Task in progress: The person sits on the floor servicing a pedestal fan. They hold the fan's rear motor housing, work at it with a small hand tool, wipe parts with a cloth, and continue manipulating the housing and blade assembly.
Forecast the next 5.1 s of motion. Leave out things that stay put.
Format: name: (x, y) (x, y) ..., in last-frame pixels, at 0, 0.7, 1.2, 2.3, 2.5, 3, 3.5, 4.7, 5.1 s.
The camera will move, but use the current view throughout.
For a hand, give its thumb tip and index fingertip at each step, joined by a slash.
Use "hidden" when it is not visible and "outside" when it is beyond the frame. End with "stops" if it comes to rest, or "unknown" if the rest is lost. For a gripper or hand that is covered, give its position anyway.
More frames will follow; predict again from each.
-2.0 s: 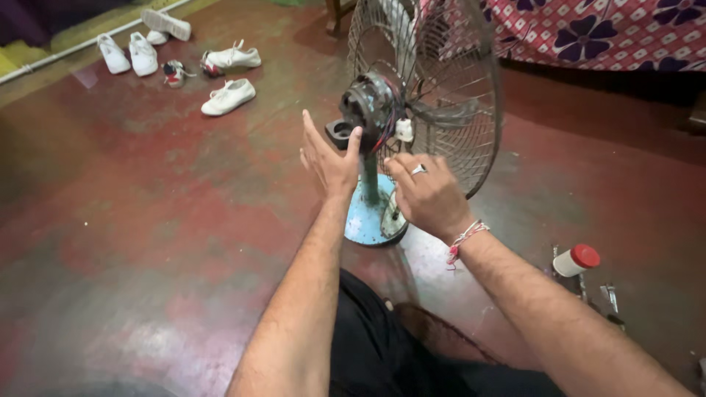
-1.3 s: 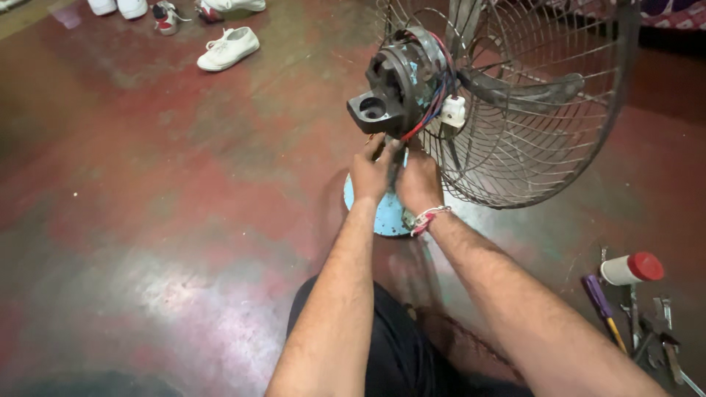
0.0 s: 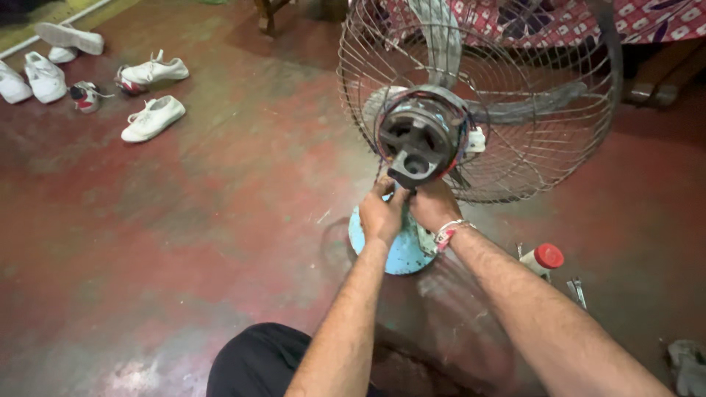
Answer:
pedestal fan with blue base: (430, 124) (486, 140) (494, 139) (507, 145) stops
coiled power cord with white plug: (461, 124) (461, 124) (461, 124) (506, 112) (510, 105) (509, 108) (507, 107) (523, 130) (540, 163)
left hand: (405, 188)/(391, 179) (464, 197)/(442, 192) (464, 213)/(450, 201) (447, 142)/(440, 128) (450, 134)/(441, 126) (475, 108)/(458, 119) (477, 106)/(471, 106) (493, 147)/(513, 115) (550, 160)/(529, 150)
right hand: (411, 195)/(410, 186) (459, 205)/(458, 198) (469, 210)/(467, 206) (541, 140)/(553, 131) (550, 120)/(557, 107) (537, 130)/(535, 115) (533, 128)/(529, 114) (557, 127)/(548, 97) (572, 149)/(559, 131)

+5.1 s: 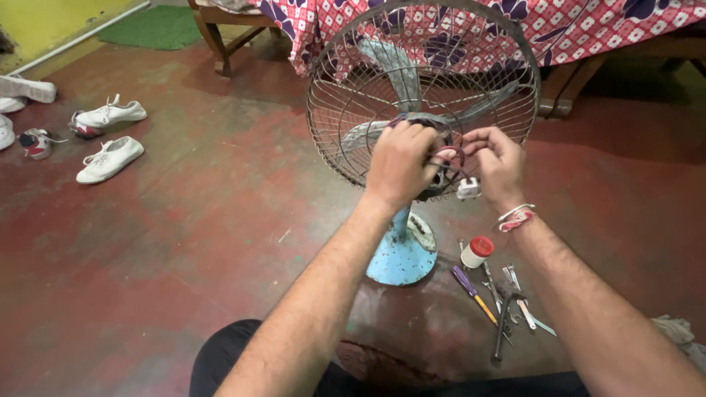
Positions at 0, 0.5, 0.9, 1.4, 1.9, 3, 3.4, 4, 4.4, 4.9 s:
coiled power cord with white plug: (447, 160) (378, 156) (394, 151) (396, 158) (398, 159) (396, 194) (348, 223) (279, 275) (275, 269) (275, 269)
left hand: (449, 155)/(432, 149) (356, 136)/(353, 146) (375, 142)/(372, 142) (380, 151)/(374, 148) (378, 149)/(375, 134) (384, 166)/(367, 126) (337, 199)/(340, 187) (294, 231)/(269, 218) (405, 235)/(397, 223) (447, 279)/(445, 263)
right hand: (478, 149)/(467, 136) (452, 142)/(453, 137) (453, 121)/(449, 127) (451, 146)/(454, 142) (445, 128)/(444, 130) (411, 146)/(410, 141) (382, 192)/(383, 186) (370, 234)/(369, 225) (436, 244)/(432, 229) (495, 270)/(499, 265)

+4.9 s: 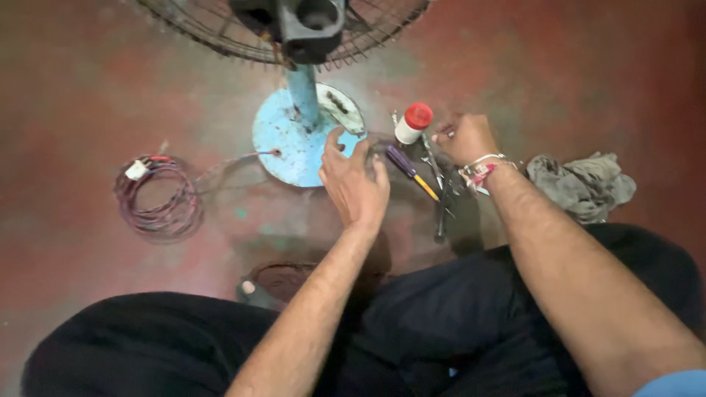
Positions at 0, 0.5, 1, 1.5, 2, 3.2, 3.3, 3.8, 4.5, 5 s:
pedestal fan with blue base: (298, 50) (298, 50) (298, 50) (298, 50) (298, 50) outside outside outside outside outside
small flat metal file: hidden hidden hidden (456, 101) (419, 3) (370, 4) (365, 1) outside (342, 1) outside
black T-shaped socket wrench: (442, 212) (446, 191) (435, 175) (411, 191) stops
left hand: (378, 160)/(373, 141) (454, 209)/(433, 206) (431, 199)/(420, 190) (406, 186)/(398, 178) (287, 69)/(274, 59) (340, 57)/outside (341, 56)/outside (340, 58)/outside (340, 57)/outside (338, 57)/outside
right hand: (433, 135)/(436, 127) (465, 175)/(479, 166) (454, 177)/(470, 169) (445, 123)/(456, 122) (433, 41)/(426, 8) (407, 11)/outside (410, 10)/outside (404, 12)/outside (399, 11)/(360, 0) (390, 2)/outside

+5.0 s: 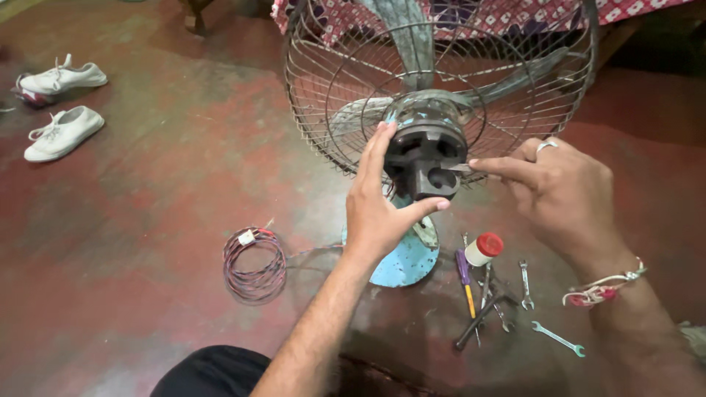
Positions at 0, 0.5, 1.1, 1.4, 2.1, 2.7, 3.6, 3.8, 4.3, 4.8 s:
small flat metal file: (463, 168) (451, 168) (452, 170) (446, 175) (444, 171) (447, 173) (453, 168) (451, 169) (451, 164) (444, 172)
right hand: (494, 178)/(469, 165) (483, 179)/(461, 165) (486, 180)/(465, 168) (477, 185)/(456, 172) (478, 179)/(457, 167) (481, 180)/(458, 170) (477, 178)/(466, 160) (470, 175)/(462, 159) (462, 170)/(458, 154) (458, 179)/(452, 164)

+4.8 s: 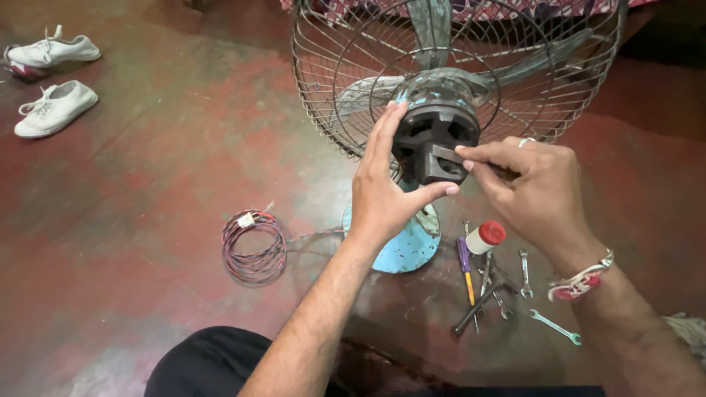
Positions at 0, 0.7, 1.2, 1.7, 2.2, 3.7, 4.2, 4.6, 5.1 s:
small flat metal file: (455, 156) (459, 150) (451, 156) (451, 156) (455, 152) (434, 152) (431, 144) (432, 151) (432, 137)
right hand: (469, 163)/(464, 147) (470, 157)/(467, 138) (468, 159)/(457, 143) (469, 159)/(459, 144) (476, 158)/(461, 143) (460, 152)/(451, 146) (456, 148)/(444, 139) (453, 159)/(444, 146) (459, 145)/(452, 134)

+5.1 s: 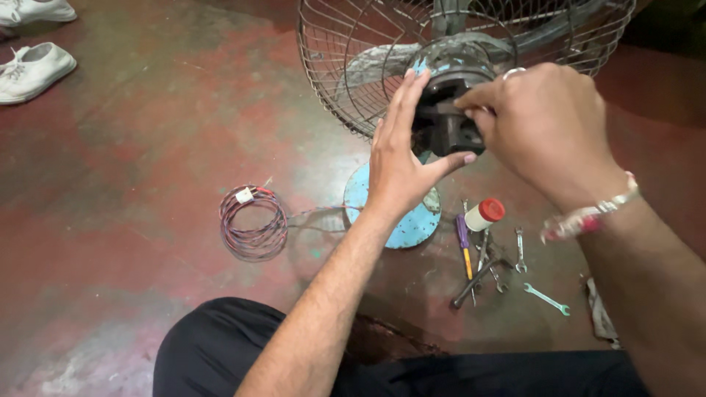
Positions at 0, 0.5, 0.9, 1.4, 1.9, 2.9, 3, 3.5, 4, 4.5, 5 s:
small flat metal file: (451, 108) (455, 125) (455, 139) (451, 118) (461, 138) (471, 113) (465, 115) (453, 104) (449, 116) (457, 112) (457, 115)
right hand: (479, 116)/(472, 105) (480, 131)/(469, 122) (485, 148)/(475, 133) (472, 126)/(466, 112) (484, 148)/(477, 135) (493, 118)/(486, 102) (490, 118)/(479, 106) (476, 111)/(471, 106) (478, 128)/(465, 116) (479, 123)/(479, 113) (483, 127)/(480, 115)

